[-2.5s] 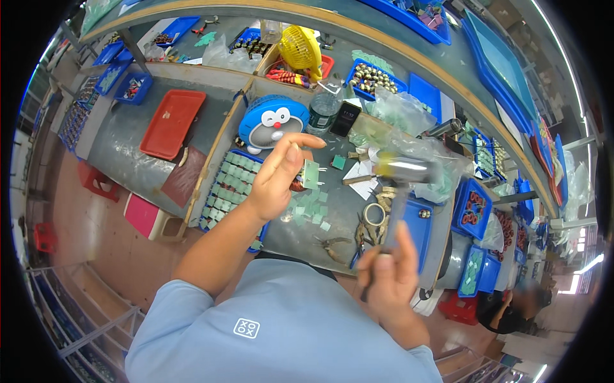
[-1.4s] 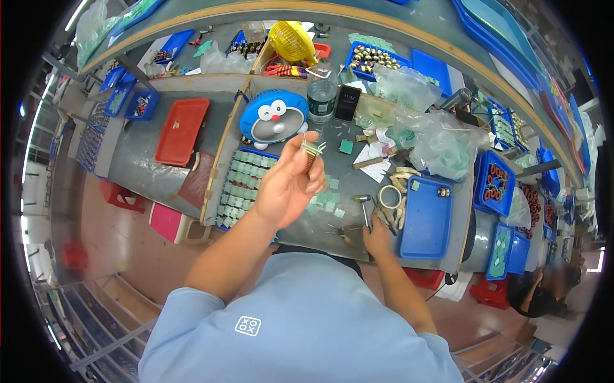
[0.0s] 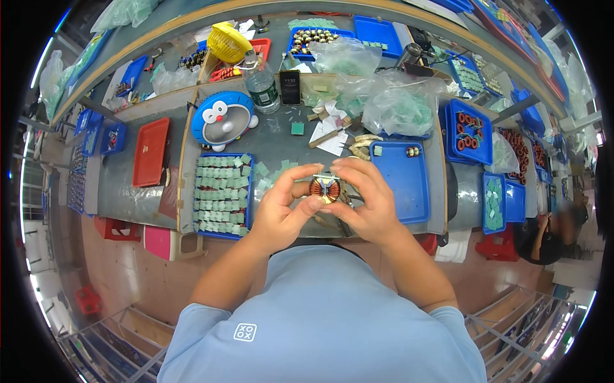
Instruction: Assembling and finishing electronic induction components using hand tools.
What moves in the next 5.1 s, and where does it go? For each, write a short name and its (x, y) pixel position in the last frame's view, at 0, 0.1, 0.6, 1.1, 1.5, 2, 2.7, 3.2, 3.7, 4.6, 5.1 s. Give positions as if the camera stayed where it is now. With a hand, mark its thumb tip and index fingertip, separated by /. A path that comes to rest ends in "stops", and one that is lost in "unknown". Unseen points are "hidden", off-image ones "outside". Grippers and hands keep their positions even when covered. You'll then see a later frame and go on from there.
copper coil inductor with green base plate: (325, 188) (328, 190) (338, 196) (336, 197) (342, 206) (338, 203) (332, 200) (298, 194) (268, 191) (250, 179) (259, 193)
long-nose pliers with taped handles: (319, 216) (319, 216) (319, 216) (319, 216) (319, 216) (319, 216) (319, 216) (319, 216) (313, 213) (302, 189) (301, 190)
left hand: (317, 199)/(317, 170) (320, 202)/(318, 172) (332, 209)/(326, 176) (330, 210)/(324, 177) (342, 231)/(336, 187) (346, 227)/(324, 181) (326, 210)/(324, 169) (275, 193)/(307, 176) (277, 206)/(263, 177) (254, 192)/(242, 162) (263, 211)/(256, 181)
right hand: (324, 210)/(337, 169) (326, 211)/(340, 172) (335, 214)/(351, 177) (336, 214)/(349, 179) (348, 227)/(341, 182) (346, 221)/(337, 180) (333, 220)/(340, 184) (322, 225)/(326, 204) (320, 220)/(316, 207) (301, 210)/(300, 181) (307, 209)/(299, 172)

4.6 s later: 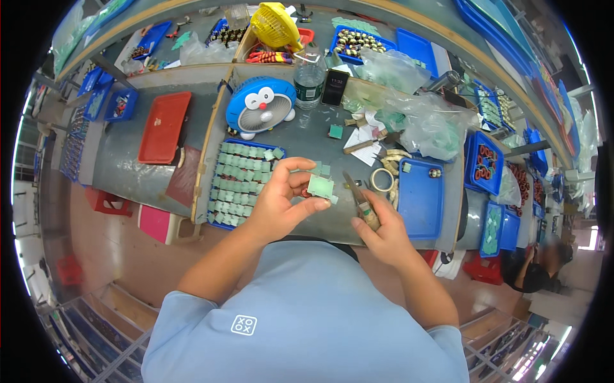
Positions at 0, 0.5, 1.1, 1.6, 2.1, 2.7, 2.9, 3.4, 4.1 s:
copper coil inductor with green base plate: (318, 188) (329, 205) (328, 211) (335, 214) (337, 219) (348, 214) (350, 191) (343, 190) (357, 198)
long-nose pliers with taped handles: (363, 203) (372, 208) (371, 213) (385, 218) (390, 221) (408, 229) (408, 232) (404, 259) (413, 255)
left hand: (321, 202)/(310, 166) (331, 224)/(326, 191) (332, 230)/(331, 195) (341, 234)/(341, 203) (340, 241)/(342, 210) (355, 237)/(360, 205) (354, 207)/(360, 172) (322, 163)/(362, 172) (344, 193)/(365, 178)
right hand: (358, 224)/(360, 195) (373, 226)/(375, 191) (380, 228)/(376, 191) (403, 232)/(399, 206) (410, 236)/(406, 214) (390, 246)/(391, 222) (391, 253)/(387, 233) (386, 286)/(386, 259) (405, 265)/(390, 234)

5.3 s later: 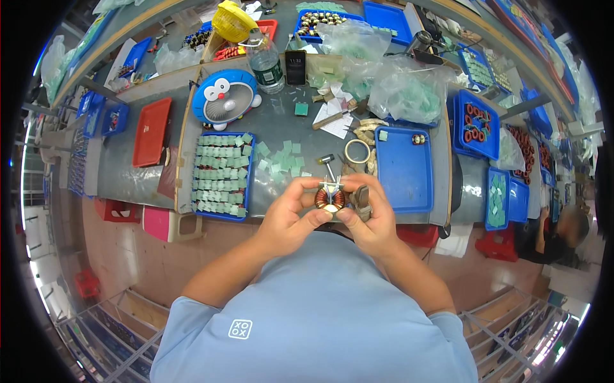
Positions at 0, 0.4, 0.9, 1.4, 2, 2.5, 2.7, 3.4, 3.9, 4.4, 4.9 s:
copper coil inductor with green base plate: (330, 197) (281, 182) (265, 187) (276, 195) (288, 190) (305, 195) (307, 196) (310, 191) (310, 187) (307, 188) (307, 192)
long-nose pliers with taped handles: (359, 199) (313, 200) (318, 203) (318, 203) (318, 203) (318, 203) hidden hidden hidden hidden hidden
blue-handled wire cutters: (352, 195) (352, 195) (352, 195) (354, 200) (369, 215) (359, 214) (342, 205) (340, 195) (340, 191) (340, 191) (338, 197)
dark metal pliers: (347, 169) (347, 169) (347, 169) (360, 172) (355, 172) (355, 172) hidden hidden hidden hidden hidden
left hand: (326, 214)/(323, 181) (277, 191)/(278, 170) (252, 182)/(259, 168) (263, 191)/(277, 176) (267, 181)/(297, 172) (285, 193)/(304, 176) (291, 198)/(305, 177) (312, 203)/(299, 175) (309, 200)/(296, 171) (301, 202)/(296, 166) (308, 213)/(295, 176)
right hand: (337, 214)/(343, 186) (310, 211)/(316, 198) (348, 194)/(356, 188) (355, 189)/(363, 186) (372, 211)/(369, 211) (346, 221)/(354, 190) (341, 215)/(344, 181) (348, 207)/(348, 168) (337, 202)/(343, 178) (341, 202)/(342, 165) (339, 205)/(342, 173)

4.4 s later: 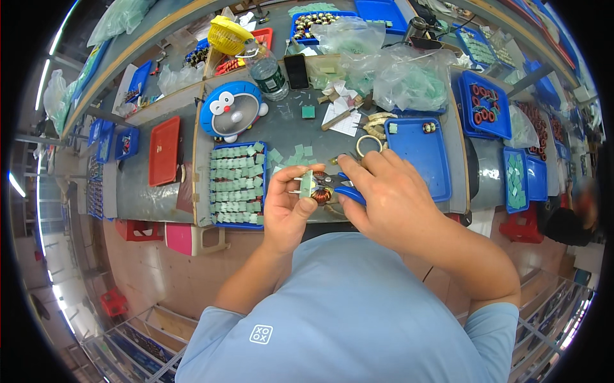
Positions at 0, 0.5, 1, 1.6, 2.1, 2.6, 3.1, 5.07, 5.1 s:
copper coil inductor with green base plate: (317, 189) (317, 193) (314, 190) (318, 193) (313, 197) (314, 203) (312, 203) (222, 210) (225, 212)
blue-handled wire cutters: (345, 188) (344, 194) (347, 196) (347, 199) (338, 203) (336, 206) (333, 204) (319, 191) (322, 193)
left hand: (312, 204)/(303, 169) (320, 213)/(304, 178) (307, 210)/(300, 171) (314, 214)/(304, 175) (294, 207)/(305, 173) (298, 212)/(310, 180) (292, 209)/(309, 181) (222, 213)/(217, 200) (225, 215)/(220, 204)
right hand: (352, 199)/(349, 162) (351, 203)/(350, 170) (355, 205)/(351, 165) (352, 207)/(351, 170) (352, 210)/(354, 182) (347, 218)/(345, 187) (350, 212)/(342, 173) (314, 193)/(318, 184) (316, 196)/(320, 188)

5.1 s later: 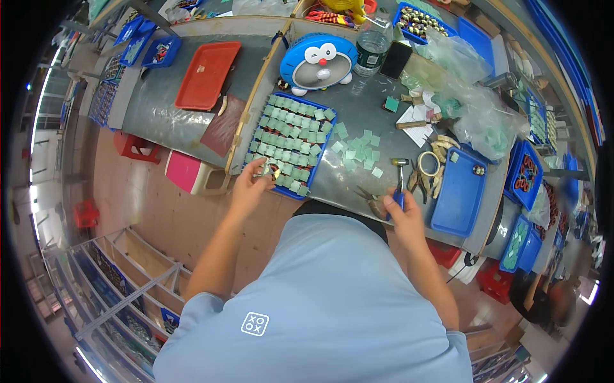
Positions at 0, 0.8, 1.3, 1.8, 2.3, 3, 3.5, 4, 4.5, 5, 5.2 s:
copper coil inductor with green base plate: (269, 171) (419, 209) (437, 211) (455, 161) stops
long-nose pliers with taped handles: (372, 201) (372, 201) (372, 201) (372, 201) (372, 201) (401, 198) (401, 196) stops
blue-handled wire cutters: (398, 198) (429, 211) (437, 206) (460, 160) (449, 194) (423, 240) (419, 191) (425, 197) stops
left hand: (269, 176)/(265, 160) (411, 218)/(414, 199) (425, 221)/(429, 203) (354, 227)/(345, 215) (367, 213)/(357, 200) (405, 195)/(391, 181) (411, 213)/(429, 200) (432, 216)/(451, 206) (406, 224)/(405, 203) (381, 226)/(374, 211) (385, 225)/(379, 208)
right hand: (387, 197)/(388, 189) (421, 207)/(421, 204) (436, 202)/(431, 200) (458, 157)/(460, 158) (445, 191)/(447, 188) (419, 238)/(424, 233) (415, 194)/(425, 186) (446, 189)/(449, 183) (463, 180)/(468, 180) (469, 165)/(468, 168) (461, 174)/(461, 177)

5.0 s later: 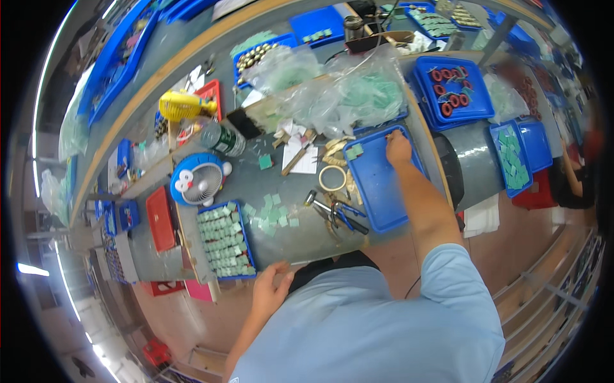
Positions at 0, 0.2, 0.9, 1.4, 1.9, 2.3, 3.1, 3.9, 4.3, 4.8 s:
long-nose pliers with taped handles: (329, 220) (329, 220) (329, 220) (315, 226) (297, 229) (257, 249) (205, 264) (189, 261) (199, 258) (199, 264)
copper coil inductor without base plate: (390, 138) (378, 152) (259, 258) (234, 257) (234, 250) (214, 256) (177, 276) (160, 277) (156, 276) (170, 272)
left hand: (291, 276)/(284, 265) (294, 273)/(287, 261) (265, 261)/(265, 251) (238, 257)/(239, 247) (235, 253)/(236, 239) (233, 260)/(226, 242) (192, 279)/(199, 261) (171, 279)/(183, 259) (170, 279)/(182, 259) (194, 273)/(183, 254)
right hand: (391, 136)/(393, 138) (379, 157)/(383, 158) (324, 227)/(327, 219) (321, 227)/(322, 221) (296, 223)/(294, 218) (274, 263)/(269, 240) (233, 270)/(209, 246) (221, 261)/(191, 249) (227, 254)/(200, 244) (222, 266)/(206, 245)

